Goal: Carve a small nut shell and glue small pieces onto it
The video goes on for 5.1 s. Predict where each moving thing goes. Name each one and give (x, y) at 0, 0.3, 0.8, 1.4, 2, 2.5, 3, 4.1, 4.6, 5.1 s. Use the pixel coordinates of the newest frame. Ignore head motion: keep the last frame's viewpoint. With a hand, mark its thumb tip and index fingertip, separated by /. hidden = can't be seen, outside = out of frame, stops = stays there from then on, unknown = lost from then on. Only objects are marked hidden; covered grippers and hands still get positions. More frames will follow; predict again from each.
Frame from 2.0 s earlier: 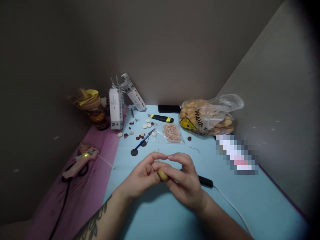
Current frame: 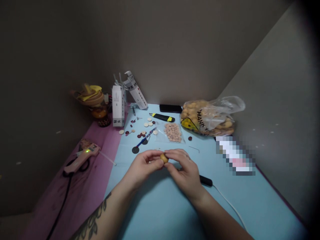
right hand: (167, 162)/(165, 157) (168, 161)/(166, 158) (168, 161)/(164, 153) (166, 159)/(164, 154) (166, 161)/(162, 154) (165, 162)/(162, 156) (166, 162)/(162, 155) (166, 163)/(163, 156) (165, 162)/(161, 155) (166, 158)/(159, 150)

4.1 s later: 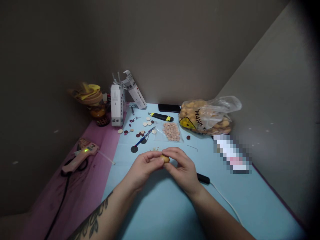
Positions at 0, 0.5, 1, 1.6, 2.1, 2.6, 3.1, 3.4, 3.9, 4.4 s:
small yellow nut shell: (165, 159) (165, 158) (163, 156) (161, 153) (164, 156) stops
left hand: (166, 159)/(169, 156) (164, 158)/(167, 154) (162, 153)/(163, 148) (164, 156)/(161, 149) (164, 160)/(166, 150) (166, 165)/(167, 154) stops
right hand: (165, 161)/(161, 154) (164, 160)/(160, 154) (165, 157)/(157, 149) (166, 157)/(162, 153) (168, 159)/(167, 156) (171, 163)/(169, 158) stops

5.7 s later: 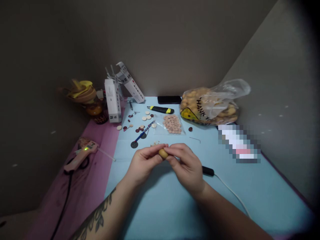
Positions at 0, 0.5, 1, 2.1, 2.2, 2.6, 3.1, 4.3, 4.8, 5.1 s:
small yellow nut shell: (163, 153) (163, 154) (162, 156) (154, 154) (158, 151) (158, 150) (159, 149) (158, 145) (159, 148) (159, 149)
left hand: (164, 155)/(164, 145) (164, 156)/(164, 145) (164, 157)/(165, 149) (155, 155)/(157, 141) (157, 152)/(157, 141) (163, 153)/(157, 148) (161, 152)/(160, 145) (162, 151)/(159, 142) (162, 153)/(160, 144) (162, 154)/(160, 146)
right hand: (169, 155)/(163, 151) (168, 156)/(163, 151) (168, 159)/(164, 154) (173, 158)/(167, 143) (168, 157)/(164, 144) (161, 155)/(154, 149) (162, 152)/(159, 145) (163, 149)/(158, 144) (164, 149)/(158, 145) (164, 149)/(158, 147)

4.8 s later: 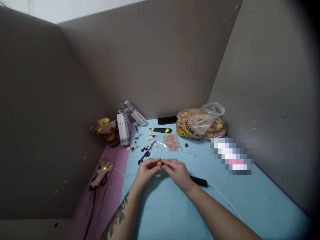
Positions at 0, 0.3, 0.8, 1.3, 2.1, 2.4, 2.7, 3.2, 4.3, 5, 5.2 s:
right hand: (163, 164)/(158, 161) (163, 164)/(159, 163) (163, 165)/(159, 161) (163, 167)/(157, 163) (163, 169)/(158, 162) (163, 170)/(158, 162) (163, 171)/(157, 164) (163, 171)/(157, 164) (164, 170)/(158, 163) (160, 168)/(159, 163) (160, 166)/(159, 163)

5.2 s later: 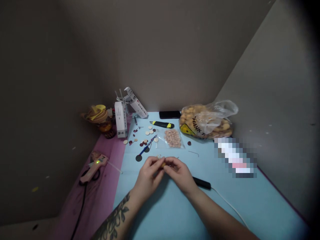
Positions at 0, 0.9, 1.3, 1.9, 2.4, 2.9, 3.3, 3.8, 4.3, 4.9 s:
small yellow nut shell: (163, 165) (161, 169) (159, 171) (163, 169) (163, 170) (163, 169) (162, 168) (158, 162) (157, 165) (152, 169)
black rotary carving tool: (198, 182) (198, 182) (198, 182) (198, 182) (198, 182) (198, 182) (198, 182) (198, 182) (198, 182) (184, 178)
small dark ring: hidden hidden hidden hidden hidden hidden hidden (182, 157) (196, 155) (194, 157)
left hand: (162, 169)/(166, 156) (166, 171)/(167, 166) (167, 175)/(160, 166) (167, 176)/(163, 167) (167, 177)/(163, 167) (165, 175)/(163, 172) (164, 173)/(163, 167) (158, 162)/(158, 158) (157, 167)/(157, 159) (151, 171)/(154, 166)
right hand: (163, 166)/(161, 162) (165, 165)/(167, 168) (166, 173)/(159, 168) (166, 170)/(164, 167) (167, 171)/(165, 168) (167, 171)/(165, 168) (166, 170)/(164, 166) (183, 156)/(181, 157) (195, 156)/(192, 154) (194, 184)/(191, 181)

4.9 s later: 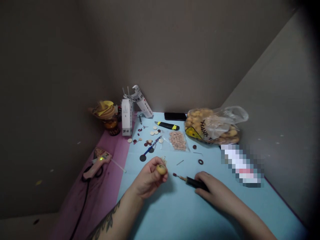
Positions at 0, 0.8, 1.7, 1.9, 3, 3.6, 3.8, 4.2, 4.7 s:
small yellow nut shell: (161, 170) (160, 164) (164, 164) (164, 163) (161, 160) (161, 161) (162, 161) (160, 157) (164, 160)
black rotary carving tool: (194, 183) (191, 159) (185, 162) (186, 165) (183, 169) (183, 170) (184, 168) (185, 166) (194, 191)
left hand: (160, 173)/(162, 167) (160, 166)/(159, 159) (170, 170)/(164, 160) (170, 169)/(164, 160) (164, 163)/(162, 154) (163, 160)/(164, 156) (161, 157)/(165, 157) (162, 159)/(160, 151) (166, 163)/(163, 155)
right hand: (199, 189)/(196, 185) (192, 154)/(187, 155) (180, 167)/(176, 163) (180, 172)/(177, 166) (181, 174)/(176, 167) (181, 174)/(176, 167) (181, 172)/(178, 165) (184, 170)/(179, 163) (201, 168)/(196, 162)

